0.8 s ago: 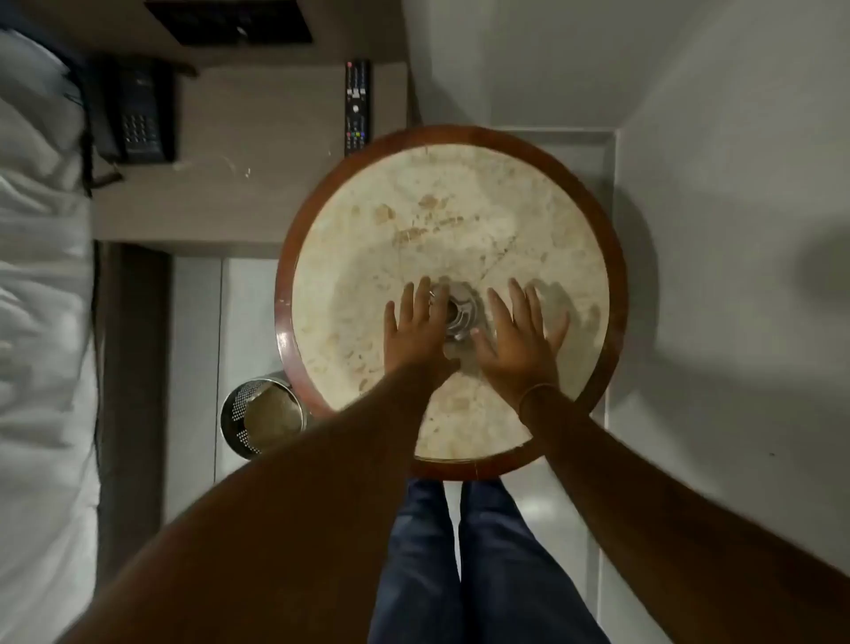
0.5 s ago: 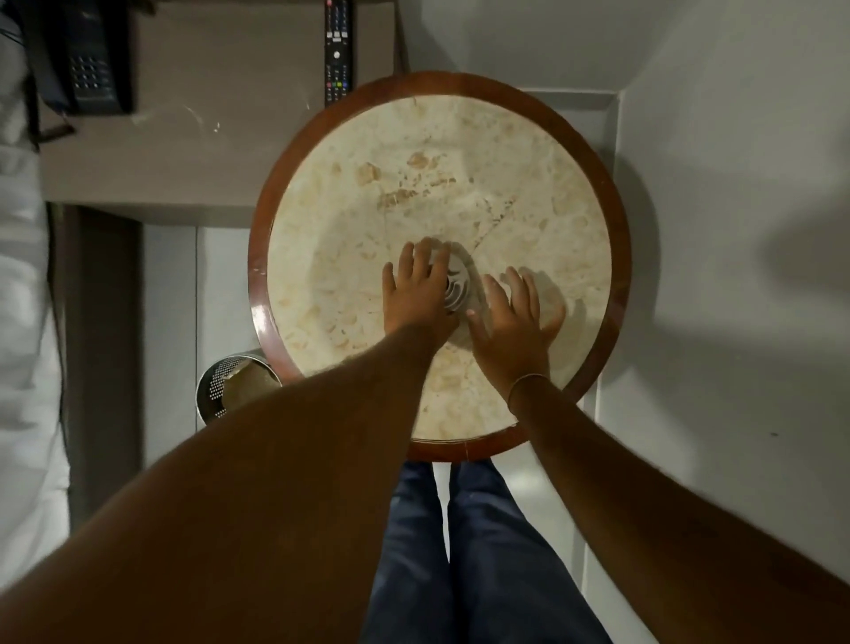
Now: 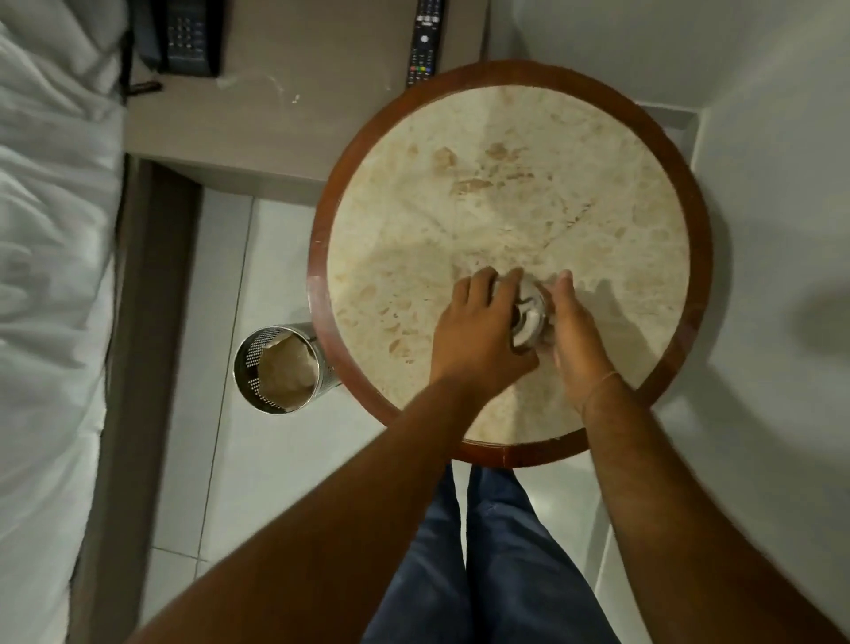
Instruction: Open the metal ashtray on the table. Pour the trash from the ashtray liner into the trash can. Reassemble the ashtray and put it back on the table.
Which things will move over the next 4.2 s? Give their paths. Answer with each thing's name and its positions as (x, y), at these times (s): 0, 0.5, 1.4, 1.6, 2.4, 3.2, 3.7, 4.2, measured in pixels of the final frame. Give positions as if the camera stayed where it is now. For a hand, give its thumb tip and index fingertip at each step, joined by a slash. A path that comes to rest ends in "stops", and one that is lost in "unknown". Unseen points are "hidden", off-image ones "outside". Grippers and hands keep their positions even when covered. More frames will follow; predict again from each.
ring-shaped metal ashtray lid: (518, 311) (398, 389) (198, 515) (205, 535) (214, 569) (195, 546) (232, 431) (423, 369)
metal ashtray bowl: (530, 315) (425, 381) (278, 385) (269, 384) (253, 395) (229, 395) (299, 398) (439, 369)
left hand: (534, 355)/(510, 271) (436, 418)/(380, 340) (224, 497)/(176, 495) (229, 512)/(183, 518) (227, 547)/(197, 558) (218, 524)/(171, 531) (269, 438)/(217, 394) (462, 405)/(424, 321)
right hand: (558, 272)/(520, 287) (393, 327)/(372, 356) (245, 364)/(267, 374) (233, 371)/(264, 371) (225, 404)/(250, 379) (201, 374)/(223, 383) (276, 366)/(273, 389) (439, 323)/(406, 343)

